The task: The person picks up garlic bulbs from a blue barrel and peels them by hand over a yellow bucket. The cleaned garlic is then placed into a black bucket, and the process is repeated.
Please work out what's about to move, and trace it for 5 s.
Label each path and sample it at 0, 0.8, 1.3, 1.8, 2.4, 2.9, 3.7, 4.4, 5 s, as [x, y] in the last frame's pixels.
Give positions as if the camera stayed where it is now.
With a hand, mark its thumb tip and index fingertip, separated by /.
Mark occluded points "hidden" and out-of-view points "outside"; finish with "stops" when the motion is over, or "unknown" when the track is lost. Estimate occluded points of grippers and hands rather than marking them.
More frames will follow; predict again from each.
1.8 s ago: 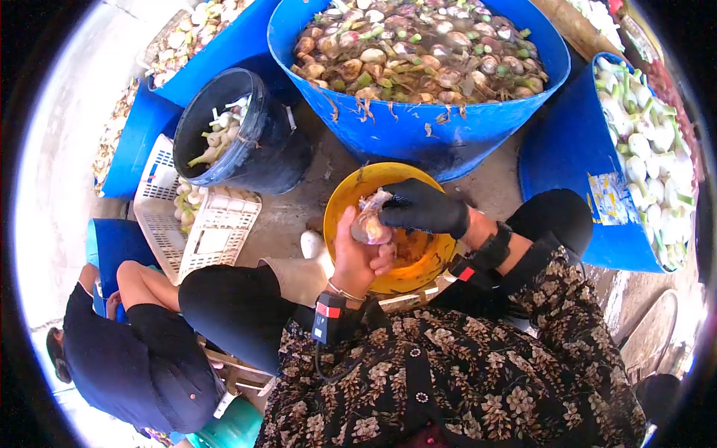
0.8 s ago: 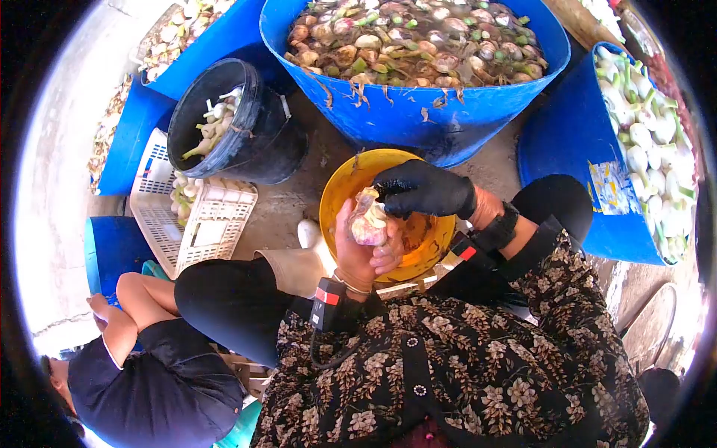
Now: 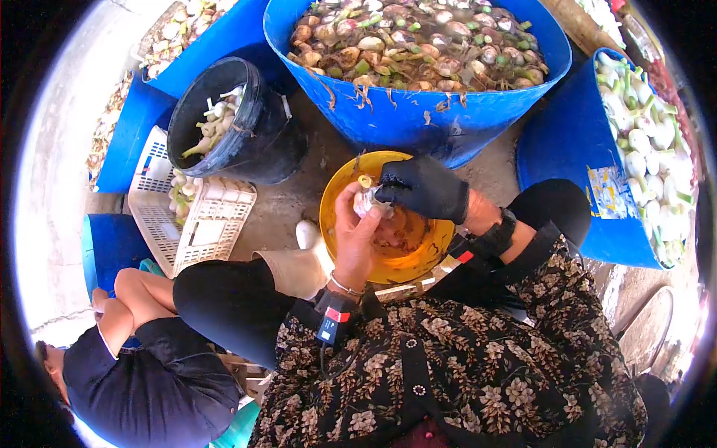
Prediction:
garlic bulb with thin stem: [370, 203] [359, 210] [362, 205] [337, 217] [316, 236] [358, 204] [386, 199] [387, 188] [390, 197]
left hand: [374, 205]/[368, 185] [369, 207]/[363, 190] [359, 223]/[373, 194] [336, 235]/[338, 191] [333, 251]/[313, 207] [368, 219]/[344, 183] [378, 211]/[380, 182] [372, 198]/[373, 182] [377, 211]/[381, 198]
right hand: [383, 197]/[389, 187] [369, 200]/[373, 201] [385, 186]/[387, 189] [388, 171]/[390, 177] [395, 186]/[399, 188] [368, 211]/[364, 184] [397, 207]/[387, 194] [390, 214]/[383, 163] [392, 231]/[381, 176]

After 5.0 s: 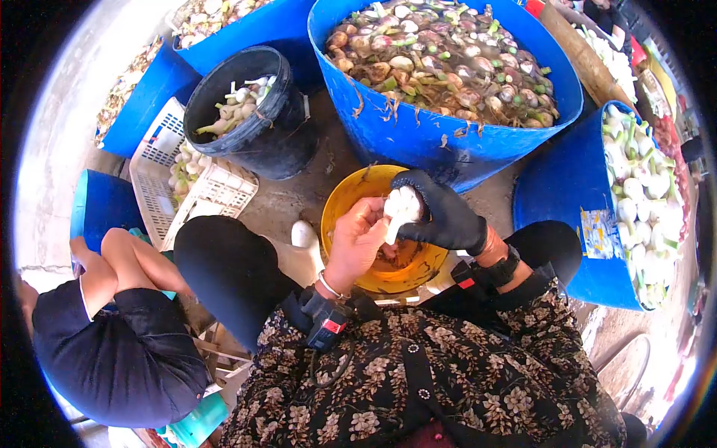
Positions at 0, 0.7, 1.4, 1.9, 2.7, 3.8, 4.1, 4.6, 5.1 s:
garlic bulb with thin stem: [402, 206] [405, 205] [397, 197] [402, 206] [415, 200] [377, 201] [373, 201] [365, 209] [372, 217]
left hand: [387, 217]/[393, 206] [384, 215]/[388, 204] [377, 208]/[373, 201] [378, 215]/[376, 214] [388, 229]/[378, 184] [388, 215]/[365, 186] [385, 216]/[361, 187] [384, 215]/[370, 184] [390, 234]/[376, 188]
right hand: [399, 237]/[398, 185] [406, 227]/[400, 185] [394, 225]/[395, 178] [408, 228]/[396, 183] [426, 194]/[403, 185] [408, 200]/[397, 182] [398, 218]/[397, 197] [393, 210]/[392, 208] [409, 198]/[405, 178]

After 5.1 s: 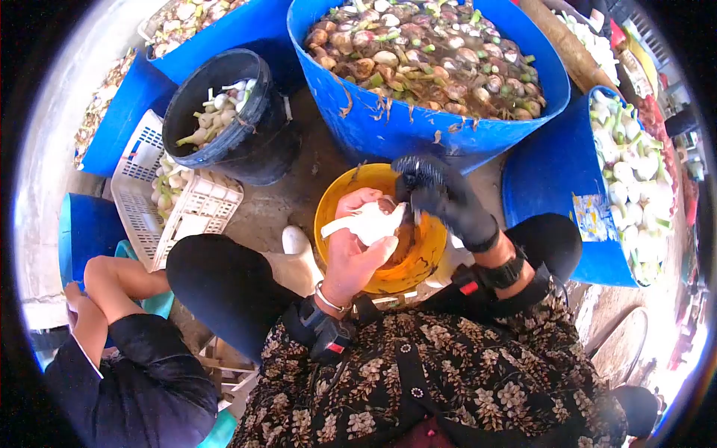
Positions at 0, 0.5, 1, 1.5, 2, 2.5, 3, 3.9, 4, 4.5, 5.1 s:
garlic bulb with thin stem: [372, 223] [365, 208] [361, 204] [327, 212] [344, 217] [186, 93] hidden hidden hidden hidden hidden
garlic bulb with yellow-green stem: hidden hidden hidden hidden hidden hidden hidden [445, 74] [449, 49] [375, 190] [366, 210]
left hand: [391, 239]/[374, 192] [385, 225]/[370, 180] [361, 203]/[369, 189] [296, 197]/[347, 191] [320, 198]/[367, 199] [175, 98]/[204, 105] [323, 172]/[334, 169] [328, 158]/[336, 156] [339, 160]/[345, 157] [383, 210]/[366, 167] [381, 227]/[358, 189]
right hand: [411, 201]/[403, 180] [414, 179]/[410, 185] [406, 220]/[400, 210] [402, 214]/[395, 198] [377, 195]/[373, 190] [380, 225]/[370, 216] [384, 226]/[372, 214] [461, 64]/[463, 60] [459, 34]/[463, 34] [384, 141]/[380, 141] [390, 211]/[377, 199]

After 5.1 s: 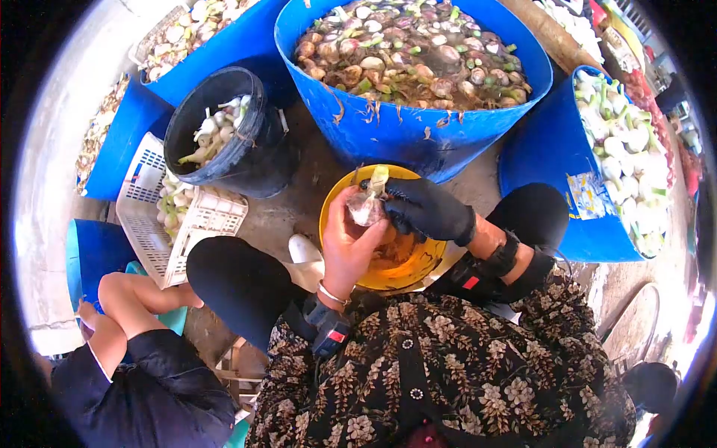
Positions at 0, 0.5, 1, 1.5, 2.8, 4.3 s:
garlic bulb with yellow-green stem: [365, 207] [372, 210] [372, 221] [387, 220] [377, 214] [374, 223]
left hand: [381, 222]/[357, 189] [346, 203]/[381, 203] [361, 212]/[374, 217] [367, 195]/[396, 226] [377, 213]/[378, 196] [384, 235]/[367, 197]
right hand: [387, 206]/[375, 196] [402, 196]/[393, 181] [376, 215]/[365, 200] [385, 194]/[376, 184] [386, 189]/[377, 187] [389, 215]/[385, 201]

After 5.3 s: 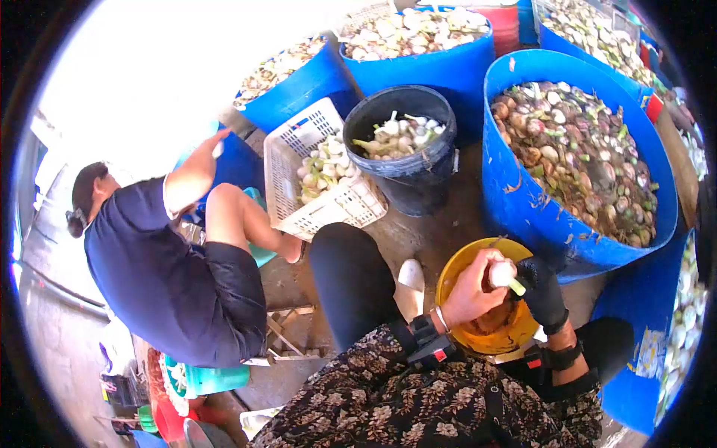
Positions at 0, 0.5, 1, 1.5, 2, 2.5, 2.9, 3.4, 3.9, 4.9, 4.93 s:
garlic bulb with yellow-green stem: [501, 273] [495, 267] [503, 266] [502, 272] [500, 285] [484, 275] [494, 271] [492, 273] [461, 234] hidden hidden
left hand: [503, 288]/[502, 260] [503, 278]/[495, 256] [502, 275]/[495, 251] [502, 284]/[503, 255] [492, 268]/[506, 268] [484, 261]/[494, 251] [501, 269]/[503, 257] [495, 268]/[502, 254] [453, 211]/[471, 212] [489, 220]/[493, 217] [491, 222]/[495, 219]
right hand: [517, 279]/[518, 271] [510, 274]/[511, 273] [519, 276]/[523, 271] [517, 275]/[524, 272] [514, 292]/[511, 285] [504, 289]/[511, 277] [497, 280]/[503, 257] [503, 279]/[509, 276] [497, 295]/[493, 285] [608, 196]/[603, 188] [609, 192]/[605, 183]

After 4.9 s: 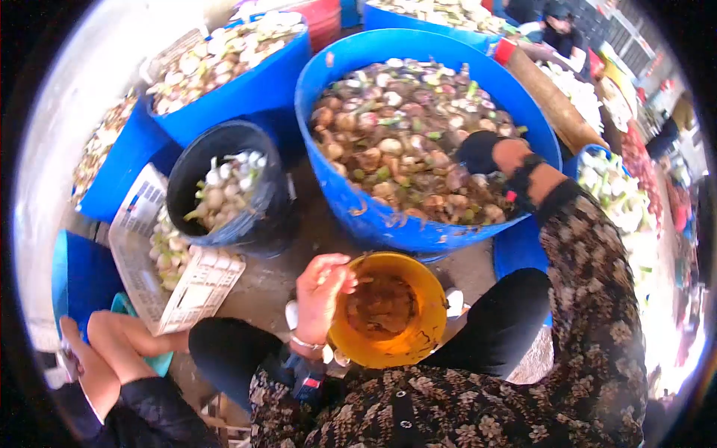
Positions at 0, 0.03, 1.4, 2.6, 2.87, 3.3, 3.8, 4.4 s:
garlic bulb with thick green stem: [457, 176] [456, 174] [377, 308] [384, 306] [386, 309] [390, 311] [390, 302] [375, 312]
left hand: [342, 268]/[346, 261] [345, 270]/[349, 262] [388, 314]/[372, 289] [361, 298]/[387, 310] [358, 291]/[394, 313] [366, 296]/[391, 322] [400, 313]/[390, 300] [386, 312]/[376, 294]
right hand: [473, 167]/[464, 159] [473, 163]/[465, 154] [399, 324]/[386, 311] [400, 298]/[391, 289] [406, 307]/[395, 298] [396, 301]/[386, 285] [399, 289]/[403, 284] [405, 305]/[390, 299]

